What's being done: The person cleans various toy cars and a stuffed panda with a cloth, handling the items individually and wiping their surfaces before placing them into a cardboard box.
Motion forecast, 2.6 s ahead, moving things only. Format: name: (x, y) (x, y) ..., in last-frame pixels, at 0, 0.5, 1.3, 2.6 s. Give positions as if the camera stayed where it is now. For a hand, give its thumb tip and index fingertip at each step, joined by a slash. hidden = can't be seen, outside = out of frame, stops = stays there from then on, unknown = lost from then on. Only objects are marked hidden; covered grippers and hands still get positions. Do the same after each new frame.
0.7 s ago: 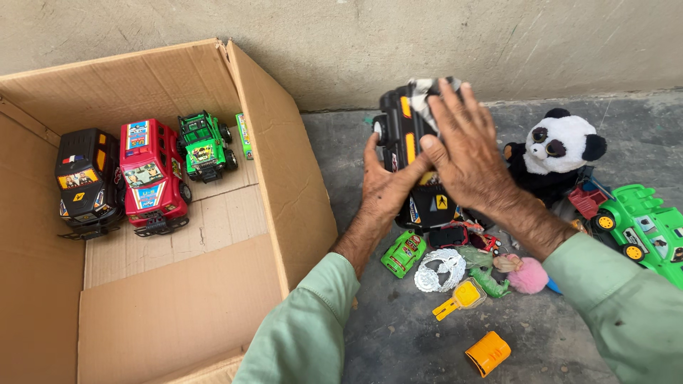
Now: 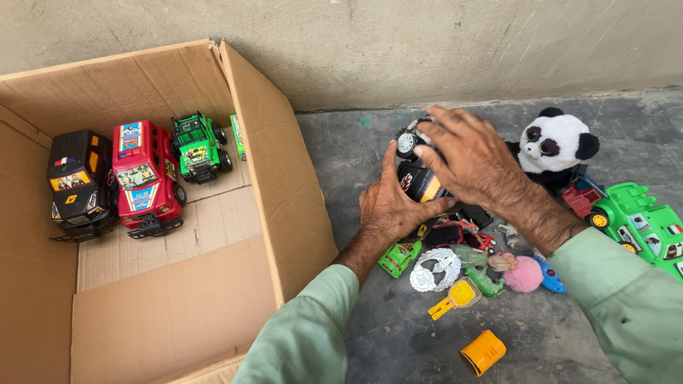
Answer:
black toy SUV with orange windows: (427, 177) (432, 177) (409, 171) (415, 169)
grey and white patterned cloth: (424, 127) (437, 123) (424, 133) (443, 127)
left hand: (454, 207)/(391, 142) (455, 209)/(396, 143) (409, 152)/(360, 160) (385, 151)/(382, 155)
right hand: (420, 151)/(425, 124) (439, 141)/(444, 115) (423, 158)/(436, 124) (449, 145)/(447, 122)

